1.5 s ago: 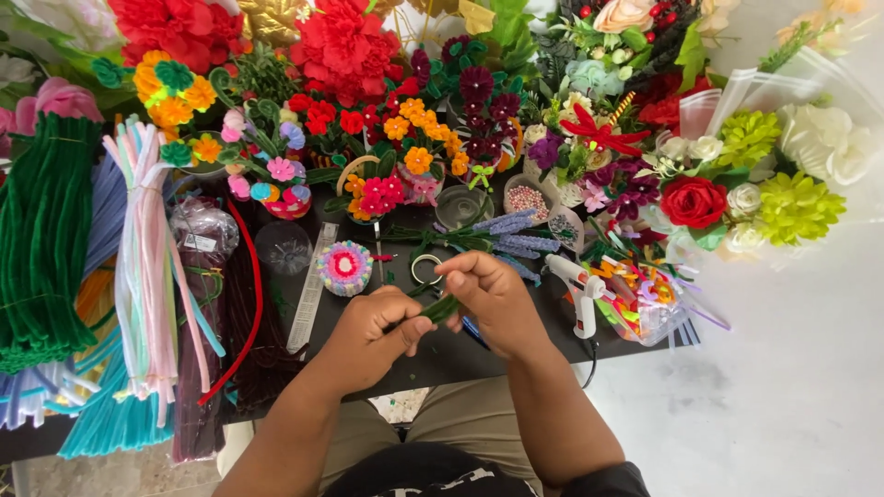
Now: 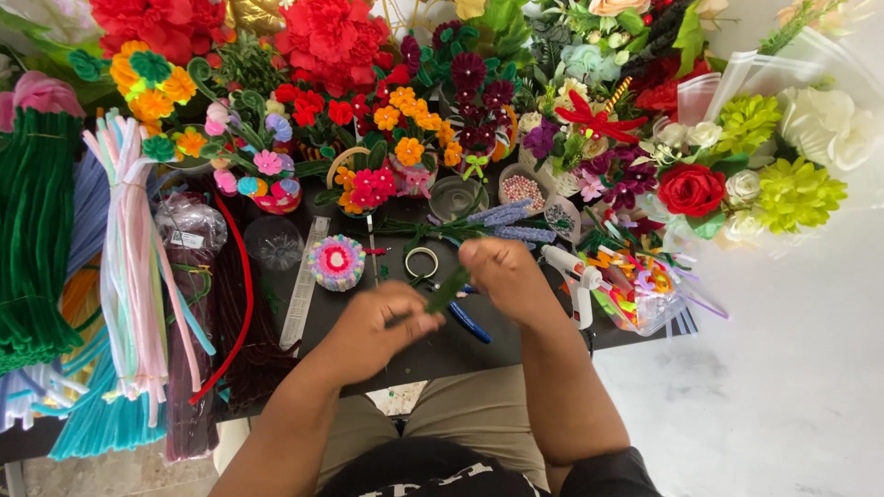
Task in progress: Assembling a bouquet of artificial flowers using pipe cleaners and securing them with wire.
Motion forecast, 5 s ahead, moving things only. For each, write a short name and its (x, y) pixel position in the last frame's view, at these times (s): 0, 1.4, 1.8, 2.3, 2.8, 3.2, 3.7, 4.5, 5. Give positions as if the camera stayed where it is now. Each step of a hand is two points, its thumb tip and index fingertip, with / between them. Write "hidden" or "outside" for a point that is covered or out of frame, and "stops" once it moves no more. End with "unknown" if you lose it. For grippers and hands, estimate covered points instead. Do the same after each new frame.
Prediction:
green pipe cleaner leaf: (447, 289) (435, 265) (522, 237) (550, 237) (550, 236) (555, 211) (400, 182) hidden hidden
lavender pipe cleaner bouquet: (477, 228) (477, 228) (488, 231) (490, 210) (459, 166) (408, 176) (408, 226) (410, 208) (413, 242)
roll of green floral tape: (421, 262) (421, 262) (421, 262) (428, 261) (427, 254) hidden hidden (434, 297) hidden
left hand: (433, 321)/(424, 333) (447, 305)/(438, 323) (439, 225)/(445, 218) (442, 222)/(444, 217) (427, 205)/(428, 200) (417, 216)/(412, 219) (425, 248)/(421, 261) (426, 252)/(422, 253) (403, 278)/(399, 262)
right hand: (466, 248)/(473, 280) (432, 318)/(437, 320) (502, 281)/(500, 284) (525, 276)/(521, 279) (522, 269)/(520, 274) (514, 242)/(513, 243) (438, 263)/(446, 254) (439, 255)/(440, 249) (432, 250)/(441, 258)

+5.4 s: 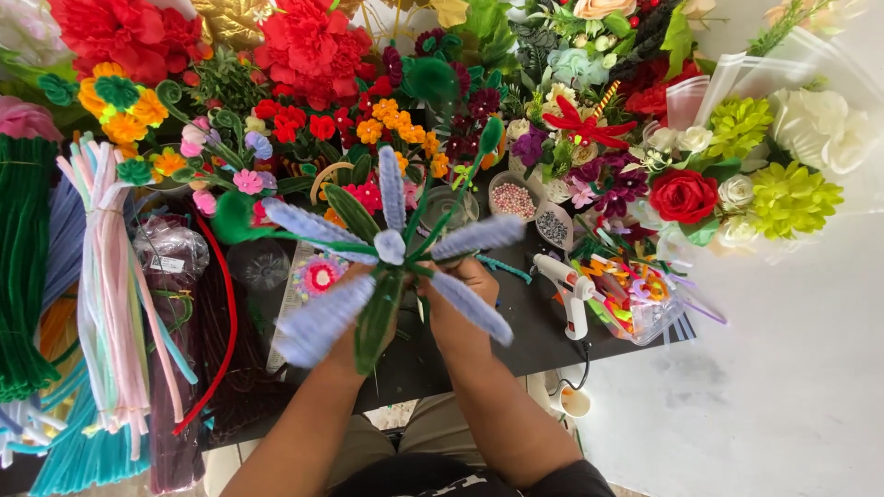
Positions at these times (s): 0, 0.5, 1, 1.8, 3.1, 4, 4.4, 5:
lavender pipe cleaner bouquet: (389, 255) (373, 220) (372, 201) (345, 186) (324, 183) (398, 197) (396, 204) (405, 201)
left hand: (399, 271)/(419, 279) (389, 252)/(382, 268) (389, 238)/(370, 272) (380, 229)/(377, 231) (376, 229)/(379, 224) (409, 259)/(404, 261) (416, 267)/(402, 270) (418, 257)/(426, 248)
right hand: (421, 262)/(413, 271) (408, 280)/(401, 253) (404, 264)/(400, 266) (408, 256)/(402, 246) (407, 297)/(428, 285) (428, 267)/(417, 271) (424, 264)/(412, 267) (419, 254)/(415, 244)

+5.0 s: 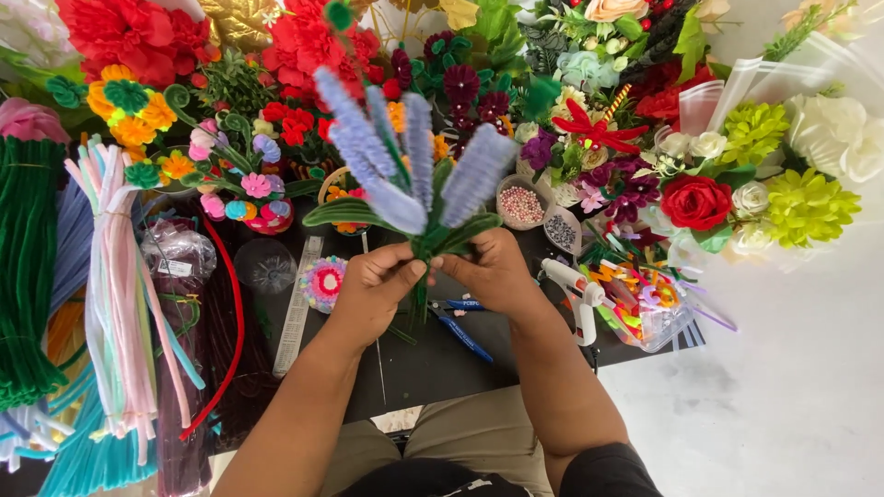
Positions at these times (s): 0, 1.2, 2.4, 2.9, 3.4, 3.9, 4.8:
lavender pipe cleaner bouquet: (414, 207) (437, 213) (423, 248) (433, 214) (417, 228) (418, 240) (405, 245)
left hand: (426, 263)/(435, 254) (413, 272)/(409, 223) (406, 281)/(407, 271) (392, 250)/(398, 251) (402, 273)/(403, 282) (412, 277)/(409, 269) (413, 304)/(417, 293)
right hand: (427, 260)/(424, 250) (409, 268)/(421, 283) (404, 267)/(410, 289) (408, 255)/(415, 268) (427, 263)/(433, 288) (420, 282)/(428, 290) (423, 291)/(436, 317)

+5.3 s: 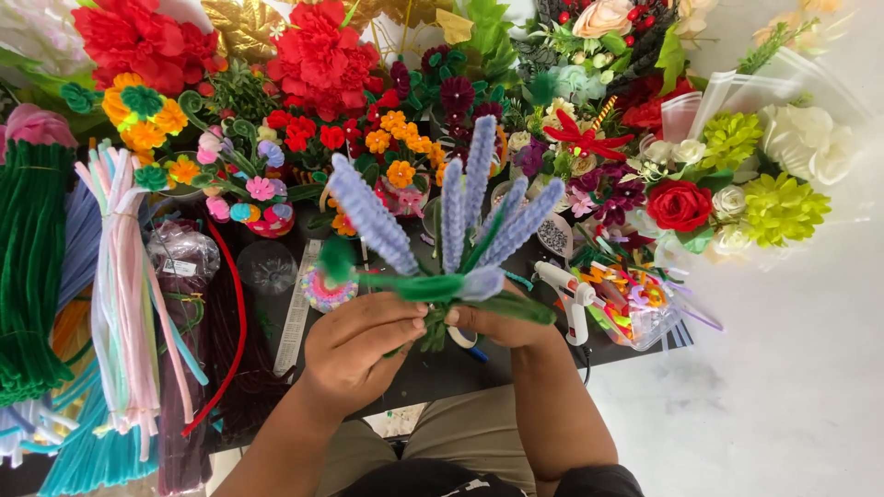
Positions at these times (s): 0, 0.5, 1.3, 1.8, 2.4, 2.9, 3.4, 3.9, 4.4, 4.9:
lavender pipe cleaner bouquet: (442, 255) (445, 284) (454, 226) (420, 239) (416, 221) (395, 209) (395, 207) (428, 224) stops
roll of green floral tape: (463, 333) hidden hidden hidden (466, 325) hidden hidden hidden (442, 326) hidden
left hand: (413, 329)/(419, 327) (437, 345)/(432, 340) (407, 279)/(426, 282) (406, 275)/(420, 285) (413, 282)/(424, 276) (391, 272)/(399, 265) (395, 274)/(403, 262) (415, 272)/(420, 268) (406, 279)/(410, 279) (405, 282)/(407, 271)
right hand: (450, 314)/(449, 311) (448, 331)/(438, 323) (417, 279)/(423, 297) (416, 284)/(413, 278) (482, 299)/(481, 288) (572, 333)/(592, 324) (575, 332)/(591, 325) (431, 289)/(435, 272) (422, 280)/(422, 299) (429, 279)/(424, 283)

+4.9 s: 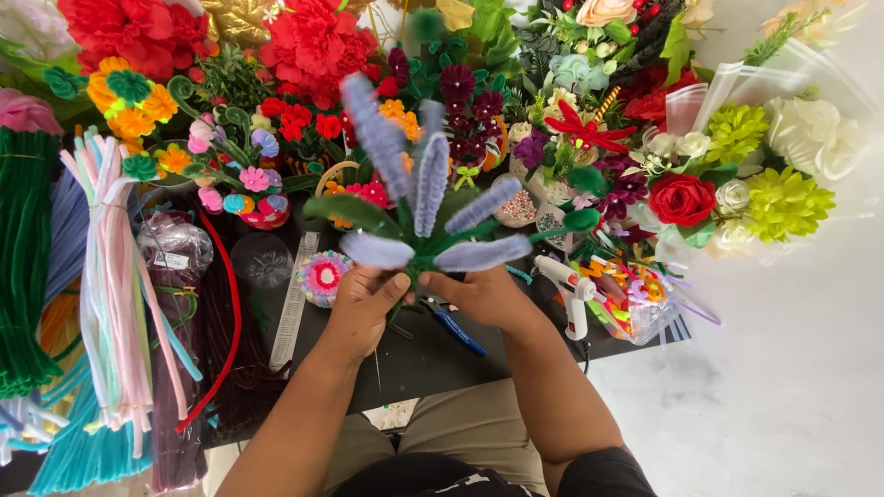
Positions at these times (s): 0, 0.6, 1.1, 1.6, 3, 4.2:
lavender pipe cleaner bouquet: (421, 221) (445, 213) (435, 261) (418, 212) (401, 198) (370, 210)
left hand: (404, 277)/(405, 267) (406, 274)/(406, 268) (401, 270)/(409, 267) (397, 268)/(405, 270) (389, 261)/(387, 266) (391, 262)/(397, 282)
right hand: (427, 275)/(423, 278) (419, 269)/(435, 290) (439, 254)/(452, 245) (403, 273)/(408, 291) (406, 272)/(394, 268) (412, 267)/(416, 284)

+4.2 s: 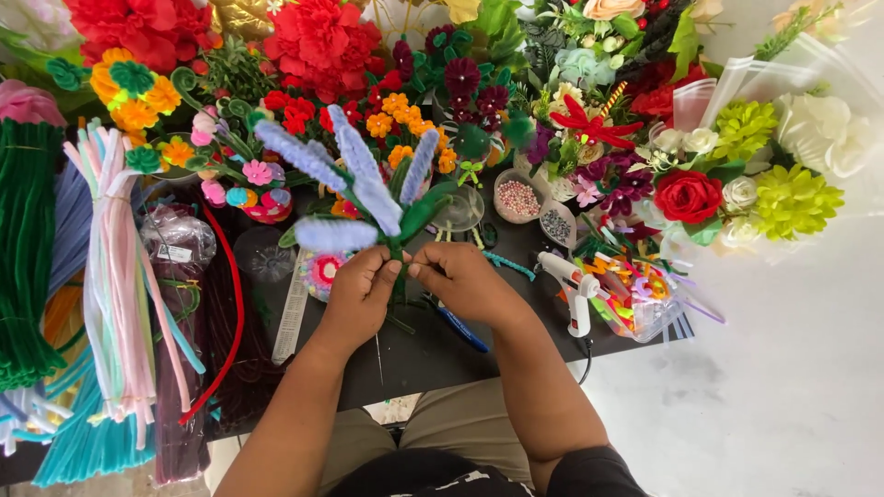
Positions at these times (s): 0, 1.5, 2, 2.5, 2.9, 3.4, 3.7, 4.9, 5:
lavender pipe cleaner bouquet: (376, 204) (364, 217) (405, 196) (427, 202) (441, 205) (448, 231) (401, 201) (418, 279) (413, 272)
left hand: (396, 257)/(402, 277) (390, 274)/(391, 277) (402, 267)/(408, 247) (401, 266)/(411, 267) (404, 268)/(407, 260) (406, 270)/(405, 256) (411, 282)/(410, 267) (392, 279)/(385, 271) (408, 300)/(406, 290)
right hand: (417, 262)/(421, 280) (406, 270)/(400, 278) (411, 268)/(406, 275) (421, 268)/(417, 270) (421, 269)/(421, 268) (418, 275)/(421, 267) (418, 277)/(414, 275) (425, 299)/(431, 288) (424, 296)/(429, 290)

